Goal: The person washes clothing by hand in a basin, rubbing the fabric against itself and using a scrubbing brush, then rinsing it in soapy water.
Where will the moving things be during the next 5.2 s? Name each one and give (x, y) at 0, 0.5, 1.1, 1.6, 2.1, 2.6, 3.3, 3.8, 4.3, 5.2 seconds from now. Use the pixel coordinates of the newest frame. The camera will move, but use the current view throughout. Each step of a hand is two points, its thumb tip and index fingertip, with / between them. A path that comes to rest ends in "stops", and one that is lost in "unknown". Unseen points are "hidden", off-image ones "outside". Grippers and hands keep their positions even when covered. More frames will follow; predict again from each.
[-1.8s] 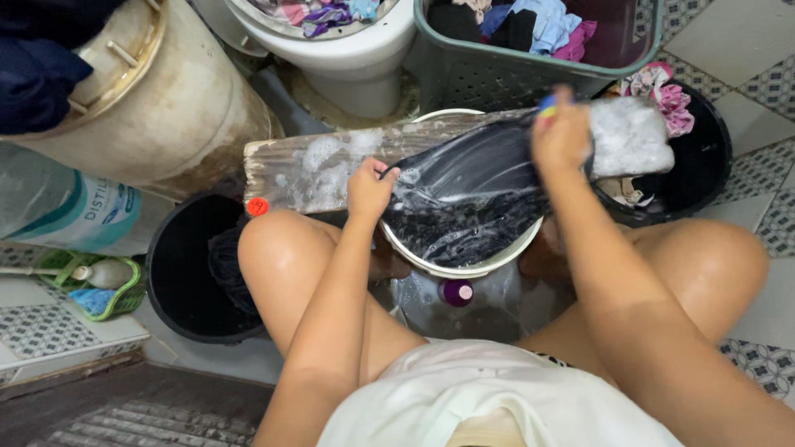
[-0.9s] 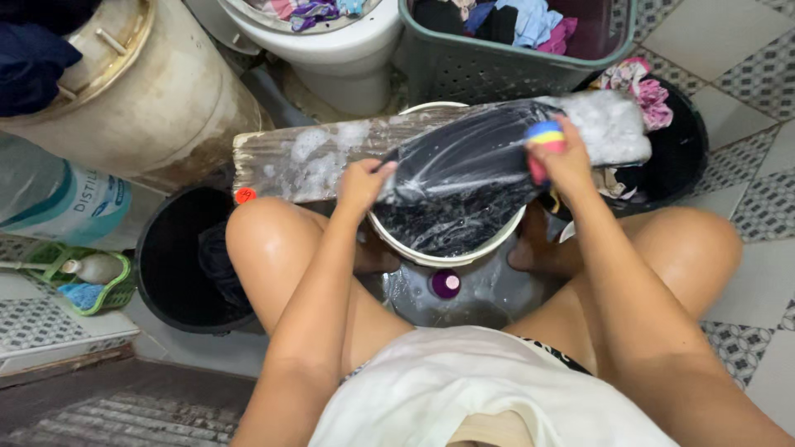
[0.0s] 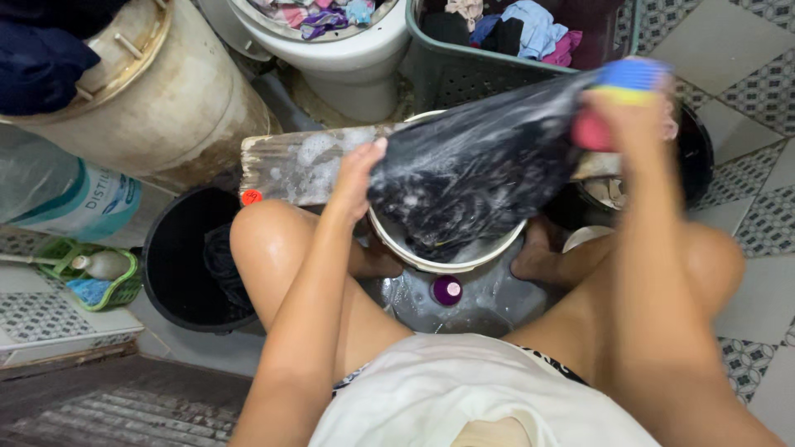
black printed garment: (472, 168) (456, 181) (492, 168) (463, 192) (494, 171) (494, 164) (501, 160) (476, 162) (451, 179) (460, 193)
blue, yellow and red scrubbing brush: (616, 102) (542, 119) (433, 146) (495, 122) (450, 133) (451, 186) (723, 116) (446, 151) (490, 119) (583, 131)
left hand: (378, 152)/(385, 157) (383, 172)/(373, 173) (391, 173)/(379, 171) (411, 163)/(415, 164) (387, 158)/(381, 161) (423, 174)/(429, 154) (371, 160)/(381, 152) (382, 169)/(368, 172) (382, 173)/(367, 170) (440, 154)/(446, 154)
right hand: (588, 109)/(611, 77) (513, 138)/(529, 136) (430, 170)/(434, 146) (489, 134)/(512, 98) (447, 150)/(457, 133) (456, 209)/(451, 139) (681, 143)/(661, 109) (446, 179)/(457, 172) (483, 129)/(488, 133) (470, 146)/(480, 120)

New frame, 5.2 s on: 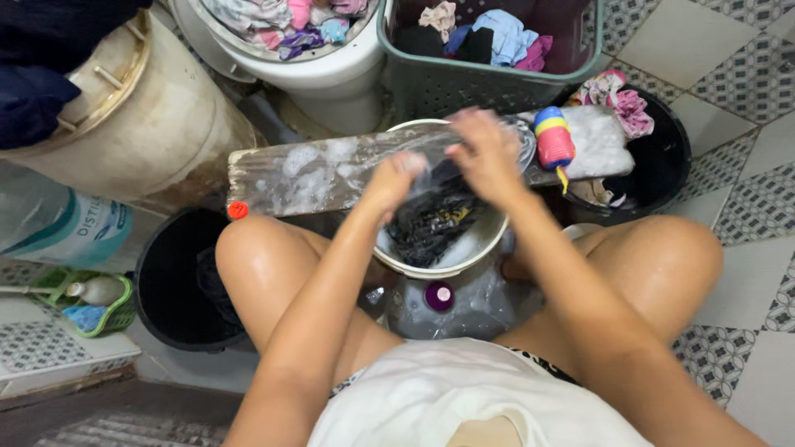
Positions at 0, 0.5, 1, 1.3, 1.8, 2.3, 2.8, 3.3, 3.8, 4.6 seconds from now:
black printed garment: (445, 201) (441, 215) (456, 199) (435, 197) (403, 188) (388, 217) (440, 133) (414, 175) (402, 222) (445, 188)
left hand: (423, 165)/(428, 164) (413, 166)/(436, 172) (449, 202)/(444, 192) (453, 219)/(454, 210) (375, 125)/(398, 129) (417, 151)/(430, 169) (400, 55)/(430, 48) (385, 130)/(408, 130) (433, 173)/(448, 177) (355, 162)/(341, 173)
right hand: (451, 155)/(459, 129) (380, 188)/(381, 190) (486, 90)/(486, 131) (401, 84)/(392, 132) (447, 184)/(456, 150) (422, 185)/(430, 173) (485, 180)/(484, 164) (437, 208)/(446, 169) (425, 186)/(434, 171) (549, 132)/(576, 92)

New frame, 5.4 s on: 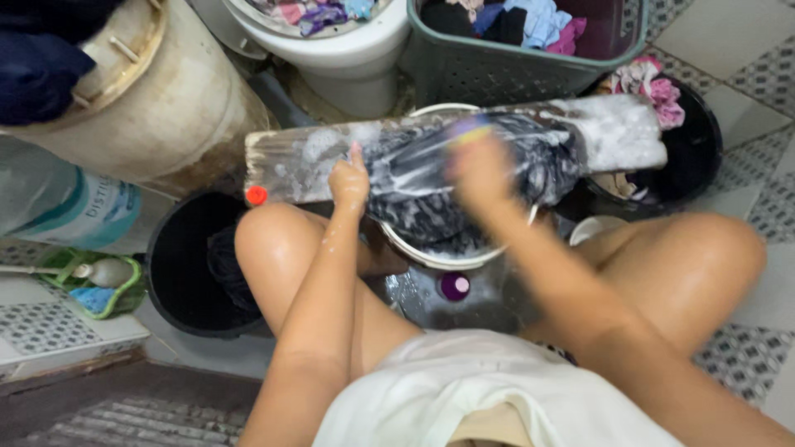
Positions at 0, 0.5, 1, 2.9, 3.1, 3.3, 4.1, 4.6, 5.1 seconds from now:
black printed garment: (450, 180) (454, 168) (469, 160) (441, 166) (459, 156) (451, 165) (445, 164) (445, 141) (461, 159)
blue, yellow and red scrubbing brush: (467, 137) (627, 129) (380, 166) (464, 104) (397, 179) (562, 114) (513, 141) (667, 134) (389, 149)
left hand: (354, 143)/(350, 168) (325, 139)/(341, 132) (347, 150)/(343, 170) (343, 136)/(338, 146) (334, 140)/(334, 156) (338, 147)/(342, 165) (334, 142)/(336, 163) (269, 102)/(303, 79) (340, 136)/(334, 157)
right hand: (463, 148)/(459, 158) (622, 132)/(618, 132) (387, 189)/(389, 148) (461, 110)/(459, 118) (424, 195)/(409, 182) (525, 129)/(540, 114) (490, 165)/(497, 167) (661, 133)/(656, 122) (401, 160)/(401, 150)

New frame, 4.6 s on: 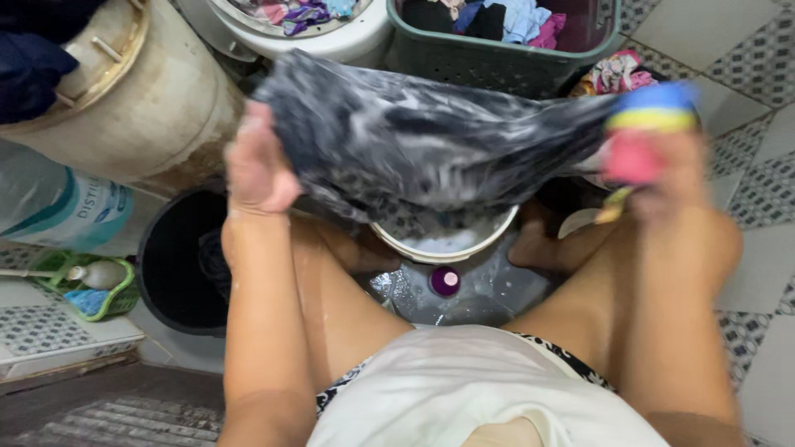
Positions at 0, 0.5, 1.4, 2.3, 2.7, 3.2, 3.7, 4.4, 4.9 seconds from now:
black printed garment: (435, 143) (455, 161) (440, 169) (455, 149) (438, 190) (448, 219) (437, 217) (430, 196) (421, 168)
blue, yellow and red scrubbing brush: (646, 130) (381, 151) (464, 121) (648, 93) (483, 162) (498, 184) (445, 238) (479, 204) (541, 142)
left hand: (262, 108)/(295, 86) (336, 141)/(331, 162) (336, 143)/(332, 160) (369, 97)/(341, 82) (408, 188)/(406, 185) (425, 227)/(420, 223) (438, 246)/(426, 239) (443, 247)/(429, 239) (353, 132)/(372, 129)
right hand: (646, 131)/(641, 120) (394, 163)/(395, 153) (458, 141)/(464, 125) (618, 100)/(627, 86) (476, 169)/(475, 159) (488, 185)/(490, 182) (447, 259)/(461, 215) (444, 278)/(463, 264) (520, 153)/(518, 145)

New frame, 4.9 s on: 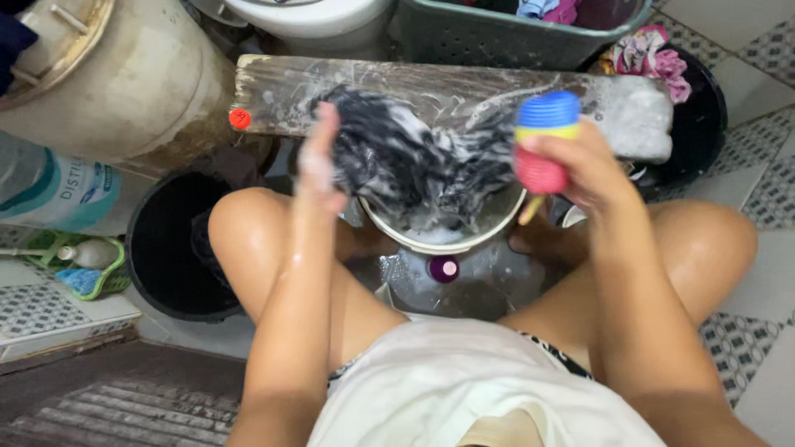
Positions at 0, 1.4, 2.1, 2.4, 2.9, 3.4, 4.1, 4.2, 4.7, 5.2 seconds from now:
black printed garment: (420, 161) (445, 191) (454, 181) (425, 174) (376, 177) (423, 177) (415, 185) (405, 166) (405, 208) (417, 159)
blue, yellow and red scrubbing brush: (547, 142) hidden (464, 235) stops
left hand: (349, 122)/(369, 118) (449, 145)/(455, 147) (443, 162)/(456, 166) (355, 126)/(408, 118) (408, 138)/(420, 132) (419, 185)/(412, 180) (349, 132)/(395, 121) (334, 122)/(401, 117) (431, 172)/(440, 181) (383, 100)/(420, 114)
right hand: (524, 148)/(522, 139) (472, 146)/(448, 164) (453, 159)/(459, 177) (493, 121)/(479, 110) (421, 160)/(408, 146) (412, 187)/(412, 173) (462, 146)/(461, 126) (445, 170)/(444, 145) (426, 161)/(429, 157) (446, 207)/(447, 200)

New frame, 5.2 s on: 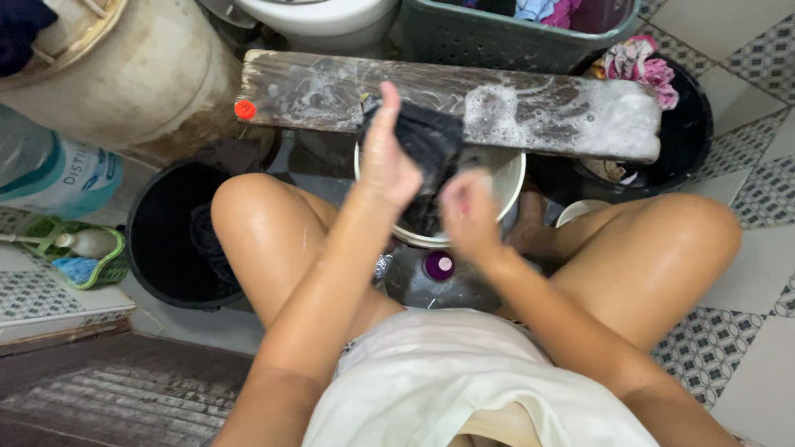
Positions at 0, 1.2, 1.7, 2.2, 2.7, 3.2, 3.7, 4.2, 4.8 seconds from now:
black printed garment: (420, 149) (438, 196) (424, 184) (416, 175) (365, 184) (441, 158) (381, 178) (441, 117) (400, 186)
left hand: (388, 88)/(424, 104) (432, 168)/(440, 165) (359, 132)/(409, 168) (382, 135)/(418, 137) (437, 146)/(456, 151) (420, 112)/(445, 125) (462, 145)/(472, 155) (506, 171)/(495, 179) (447, 160)/(459, 165)
right hand: (445, 200)/(447, 193) (457, 177)/(445, 174) (464, 178)/(454, 175) (460, 182)/(466, 158) (443, 136)/(469, 137) (487, 158)/(474, 117) (478, 113)/(484, 126) (501, 68)/(486, 69) (461, 131)/(465, 122)

